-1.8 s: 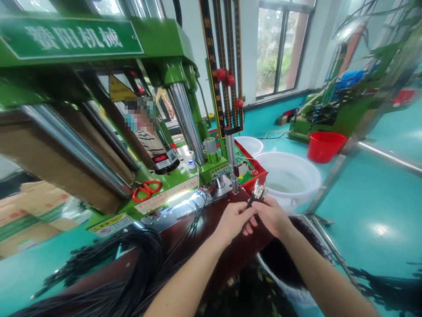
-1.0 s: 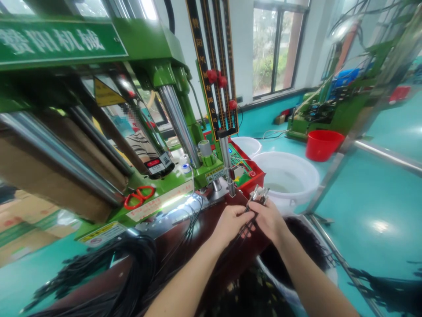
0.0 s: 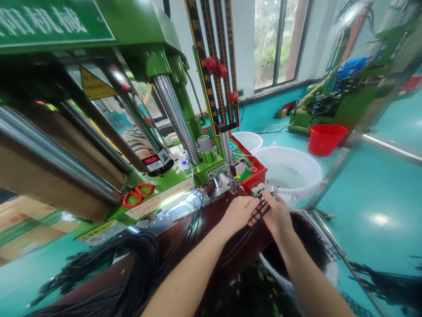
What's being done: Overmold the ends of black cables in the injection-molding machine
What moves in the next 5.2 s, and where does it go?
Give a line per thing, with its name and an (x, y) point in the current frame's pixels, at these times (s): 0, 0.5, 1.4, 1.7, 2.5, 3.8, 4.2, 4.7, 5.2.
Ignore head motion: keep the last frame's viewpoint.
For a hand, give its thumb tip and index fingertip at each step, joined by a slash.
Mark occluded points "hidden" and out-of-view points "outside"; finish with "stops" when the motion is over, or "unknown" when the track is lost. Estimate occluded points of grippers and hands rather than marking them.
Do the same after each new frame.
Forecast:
bunch of black cables: (257, 210) (254, 205) (259, 215) (258, 263) (212, 283) (228, 273) (226, 274) (227, 279) (221, 279)
metal fixture bar: hidden hidden hidden (207, 203) (203, 212) (226, 213) (221, 215) (218, 218) (223, 216)
left hand: (261, 200)/(260, 215) (260, 204)/(258, 209) (266, 217)/(266, 224) (264, 238)/(267, 246) (212, 243)/(219, 252) (230, 230)/(229, 238) (234, 235)/(230, 245) (230, 234)/(228, 244) (206, 223)/(207, 231)
right hand: (262, 191)/(265, 198) (261, 203)/(262, 205) (272, 189)/(263, 183) (239, 228)/(233, 239) (221, 211)/(218, 211) (239, 225)/(237, 216) (239, 228)/(234, 218) (234, 234)/(232, 221) (238, 228)/(234, 218)

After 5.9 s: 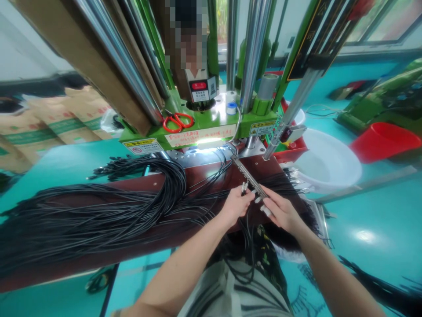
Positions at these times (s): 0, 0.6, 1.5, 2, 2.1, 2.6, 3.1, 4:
bunch of black cables: (246, 227) (248, 222) (245, 224) (244, 223) (244, 224) (245, 221) (241, 220) (244, 219)
left hand: (259, 191)/(250, 197) (253, 184)/(243, 190) (235, 170)/(233, 180) (246, 181)/(236, 187) (246, 181)/(235, 186) (237, 173)/(234, 183) (240, 176)/(235, 187) (246, 208)/(251, 203)
right hand: (263, 198)/(258, 186) (269, 195)/(261, 186) (266, 197)/(260, 186) (266, 198)/(258, 187) (263, 200)/(257, 188) (269, 196)/(262, 186) (265, 200)/(258, 189) (269, 185)/(262, 178)

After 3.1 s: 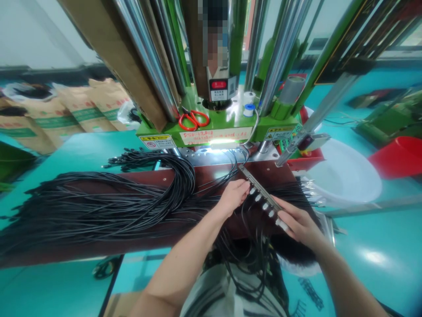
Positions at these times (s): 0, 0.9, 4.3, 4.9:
bunch of black cables: (251, 229) (254, 225) (244, 196) (244, 196)
bunch of black cables: (224, 178) (224, 178) (236, 159) (212, 204)
metal fixture bar: (262, 191) (259, 189) (234, 184) (234, 184)
metal fixture bar: hidden hidden (223, 135) (222, 148)
left hand: (252, 181)/(246, 192) (258, 217)/(263, 212) (240, 147)/(246, 148) (225, 215)/(223, 229)
right hand: (277, 210)/(269, 197) (282, 195)/(274, 186) (241, 122)/(241, 131) (245, 138)/(244, 139)

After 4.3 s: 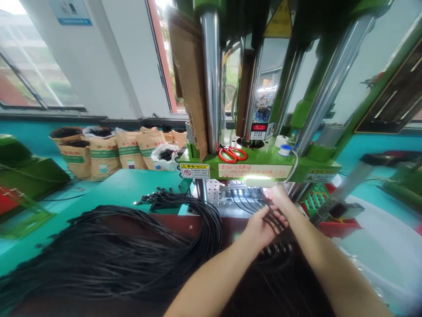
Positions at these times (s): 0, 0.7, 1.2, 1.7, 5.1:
bunch of black cables: (276, 260) (276, 260) (276, 260) (276, 260) (252, 214)
bunch of black cables: (264, 216) (253, 272) (145, 202) (180, 201) (189, 202)
metal fixture bar: (247, 188) (249, 202) (261, 218) (262, 217) (257, 218)
left hand: (268, 205)/(275, 207) (273, 294)/(271, 315) (137, 191)/(140, 196) (178, 189)/(174, 204) (240, 190)/(237, 188)
right hand: (265, 178)/(265, 186) (272, 196)/(271, 197) (283, 214)/(283, 210) (286, 224)/(279, 218) (254, 187)/(254, 186)

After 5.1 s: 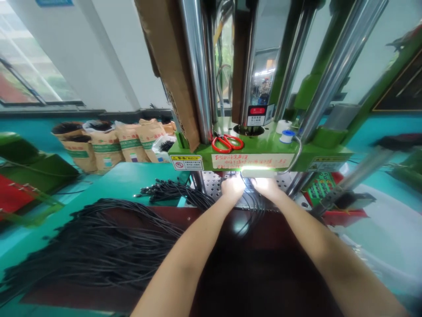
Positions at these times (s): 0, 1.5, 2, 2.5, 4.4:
bunch of black cables: (252, 204) (253, 201) (253, 202) (253, 202) (257, 225)
left hand: (239, 181)/(236, 178) (247, 178)/(244, 172) (247, 181)/(245, 173) (238, 182)/(238, 172) (181, 298)/(176, 287)

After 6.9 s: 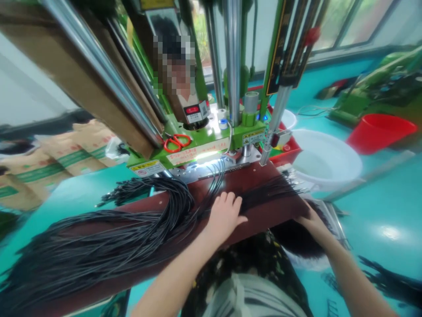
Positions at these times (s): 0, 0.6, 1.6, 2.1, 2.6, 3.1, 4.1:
metal fixture bar: (216, 174) hidden hidden hidden hidden hidden (242, 182)
bunch of black cables: hidden (270, 190) (278, 197) (271, 210) (274, 244) (268, 248) (244, 228)
left hand: (246, 216)/(241, 199) (234, 192)/(236, 193) (241, 198)/(241, 194) (241, 209)/(246, 208) (283, 272)/(282, 259) (273, 217)/(278, 229) (250, 198)/(247, 204)
right hand: (293, 213)/(292, 196) (320, 213)/(320, 197) (306, 185)/(292, 181) (301, 188)/(289, 178) (260, 242)/(242, 238) (255, 209)/(237, 205) (257, 194)/(257, 195)

